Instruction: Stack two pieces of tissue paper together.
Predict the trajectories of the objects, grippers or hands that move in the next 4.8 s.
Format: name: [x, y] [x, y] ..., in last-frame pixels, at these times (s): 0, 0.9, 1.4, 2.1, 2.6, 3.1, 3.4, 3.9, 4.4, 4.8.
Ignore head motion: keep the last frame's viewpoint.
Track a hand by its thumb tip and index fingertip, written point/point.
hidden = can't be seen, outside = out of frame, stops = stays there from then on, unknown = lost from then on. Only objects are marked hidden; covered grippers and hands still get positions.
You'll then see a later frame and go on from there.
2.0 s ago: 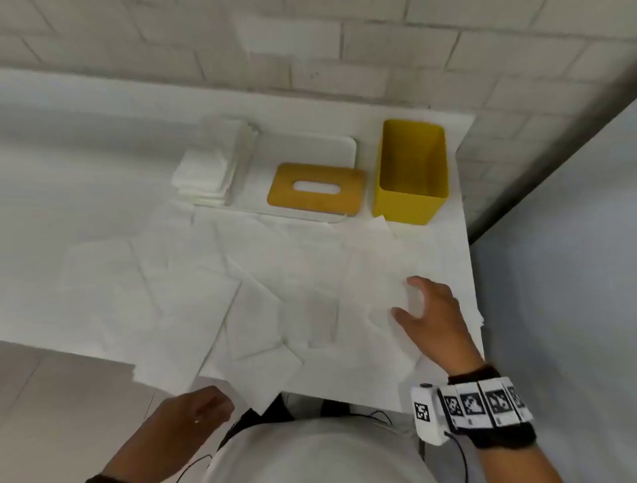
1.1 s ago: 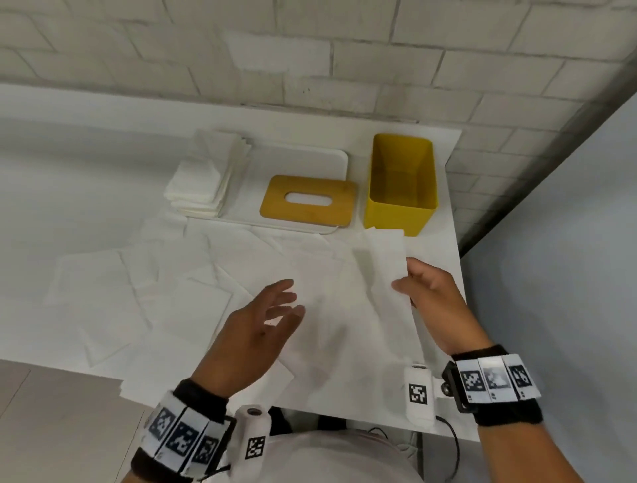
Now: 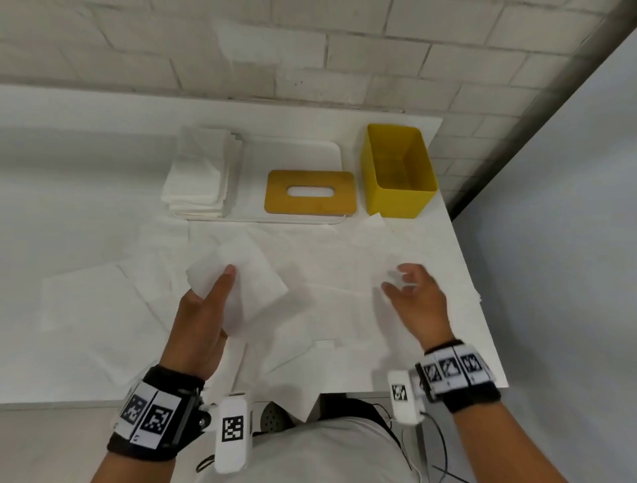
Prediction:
white tissue stack: [242, 281] [237, 273] [258, 253] [291, 274] [270, 234] [283, 273] [275, 274] [280, 275] [280, 273] [197, 244]
white tissue sheet: [383, 289] [375, 246] [373, 270] hidden hidden hidden hidden hidden hidden hidden
left hand: [229, 268]/[238, 260] [219, 241]/[231, 236] [240, 216]/[255, 216] [263, 223]/[301, 228] [230, 216]/[261, 209] [221, 209]/[262, 195] [211, 220]/[262, 200] [243, 224]/[263, 204] [234, 221]/[255, 202] [165, 224]/[177, 211]
right hand: [383, 286]/[395, 272] [410, 214]/[399, 213] [369, 238]/[369, 245] [280, 220]/[282, 226] [307, 218]/[295, 221] [298, 214]/[285, 224] [290, 215]/[278, 219] [294, 211]/[281, 213] [291, 218]/[284, 211] [360, 276]/[356, 266]

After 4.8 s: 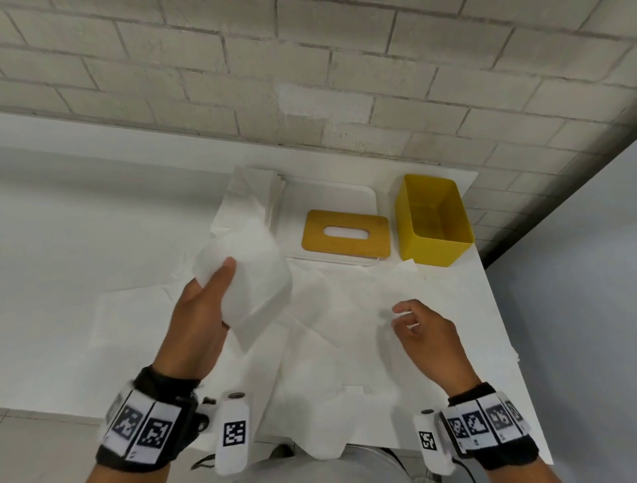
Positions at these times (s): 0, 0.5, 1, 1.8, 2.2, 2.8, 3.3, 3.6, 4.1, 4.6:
white tissue stack: [249, 279] [244, 329] [215, 349] [245, 331] [290, 337] [304, 337] [192, 354] [193, 366] [251, 337] [307, 324]
white tissue sheet: hidden [336, 312] [342, 328] [313, 319] hidden hidden hidden hidden hidden hidden
white tissue sheet: hidden hidden hidden hidden hidden hidden [350, 339] [356, 335] [322, 311] hidden
left hand: [226, 259]/[236, 248] [222, 306]/[236, 301] [198, 335]/[215, 329] [230, 316]/[245, 309] [236, 289]/[273, 279] [285, 312]/[302, 294] [164, 343]/[174, 331] [169, 356]/[179, 343] [236, 318]/[249, 308] [254, 277]/[290, 269]
right hand: [395, 323]/[391, 312] [356, 303]/[367, 287] [351, 329]/[362, 298] [332, 292]/[325, 289] [303, 304]/[299, 298] [310, 310]/[317, 300] [354, 321]/[360, 312] [349, 322]/[377, 294] [335, 301]/[328, 301] [324, 295]/[316, 294]

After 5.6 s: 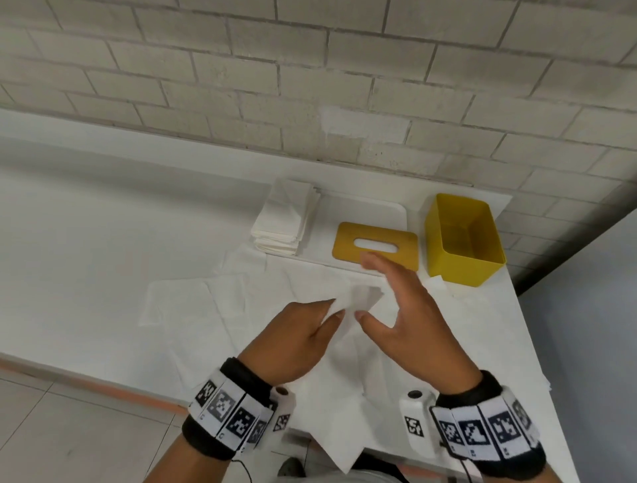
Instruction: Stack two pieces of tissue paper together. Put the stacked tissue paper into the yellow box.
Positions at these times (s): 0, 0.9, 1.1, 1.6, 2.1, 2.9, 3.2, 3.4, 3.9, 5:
white tissue stack: [353, 319] [379, 333] [383, 334] [385, 336] [429, 325] [492, 228] [480, 227] [475, 227] [464, 229] [457, 239]
left hand: [342, 310]/[340, 328] [329, 334]/[333, 322] [328, 332]/[333, 322] [345, 333]/[348, 331] [384, 305]/[377, 304] [298, 350]/[304, 348] [243, 362]/[265, 358] unknown
right hand: [355, 312]/[358, 260] [417, 343]/[415, 333] [425, 340]/[424, 329] [414, 349]/[413, 346] [463, 323]/[452, 306] [501, 234]/[481, 239] [477, 225]/[474, 246] unknown

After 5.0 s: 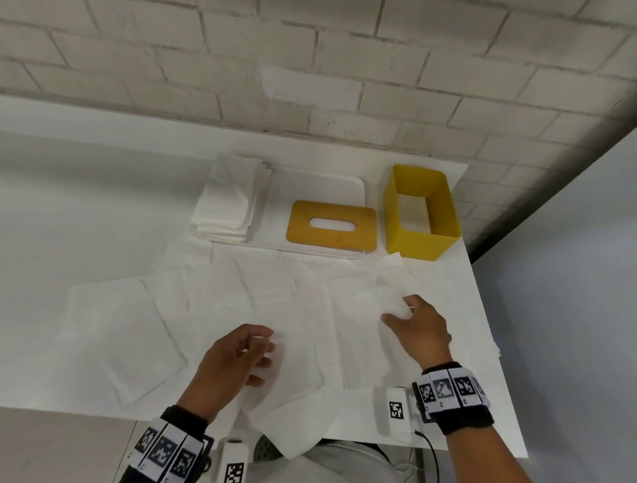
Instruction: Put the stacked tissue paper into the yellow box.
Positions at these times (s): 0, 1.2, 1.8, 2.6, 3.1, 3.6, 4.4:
white tissue stack: [383, 324] [348, 329] [292, 364] [259, 353] [280, 362] [295, 374] [262, 336]
white tissue sheet: hidden hidden [341, 312] [306, 312] hidden hidden hidden
left hand: [263, 341]/[273, 335] [280, 334]/[281, 320] [269, 315]/[286, 311] [256, 318]/[274, 308] [262, 317]/[288, 309] [232, 308]/[287, 304] [239, 315]/[258, 306]
right hand: [385, 313]/[399, 302] [363, 318]/[376, 329] [331, 318]/[337, 322] [327, 304]/[335, 314] [304, 324]/[313, 339] [318, 320]/[327, 345] [309, 330]/[310, 340]

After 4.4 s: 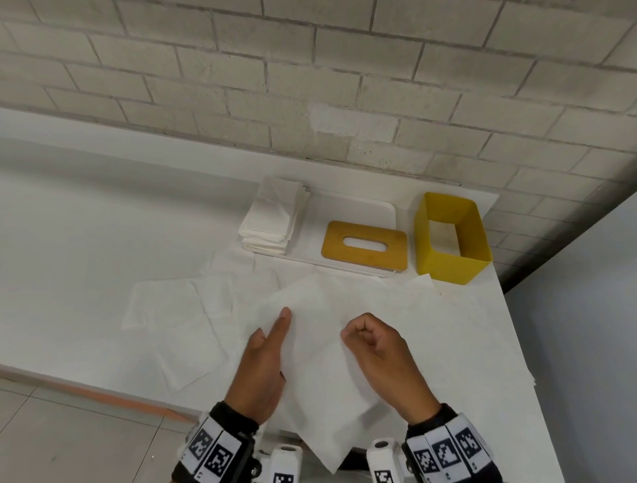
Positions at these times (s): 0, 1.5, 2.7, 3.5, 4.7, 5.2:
white tissue stack: [304, 334] [247, 352] [283, 351] [148, 394] [293, 333] [269, 312]
white tissue sheet: hidden hidden hidden [254, 334] [303, 326] hidden
left hand: [287, 310]/[300, 307] [229, 328]/[242, 330] [223, 306]/[283, 303] [116, 380]/[128, 367] [267, 307]/[282, 297] [262, 303]/[283, 306]
right hand: [346, 333]/[346, 342] [340, 342]/[354, 314] [301, 324]/[299, 313] [266, 317]/[284, 294] [310, 307]/[322, 315] [271, 343]/[248, 297]

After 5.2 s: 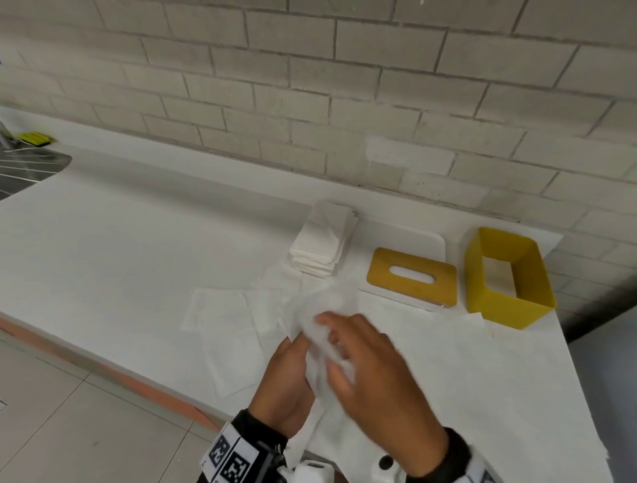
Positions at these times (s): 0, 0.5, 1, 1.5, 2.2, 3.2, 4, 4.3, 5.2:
white tissue stack: [323, 334] [327, 361] [340, 357] [346, 343] [358, 327] [398, 353] [407, 345] [415, 350] [444, 292]
left hand: [316, 324]/[334, 328] [319, 332]/[344, 330] [331, 331]/[358, 324] [308, 299]/[350, 297] [352, 314]/[369, 320] [352, 353]/[363, 337] [360, 334]/[368, 331] [380, 347]/[387, 322] [429, 299]/[434, 291]
right hand: [325, 365]/[309, 317] [334, 340]/[344, 305] [354, 320]/[355, 329] [368, 310]/[374, 288] [382, 316]/[397, 270] [434, 365]/[434, 360] [447, 353]/[446, 348] [443, 365]/[443, 361] [460, 290]/[462, 277]

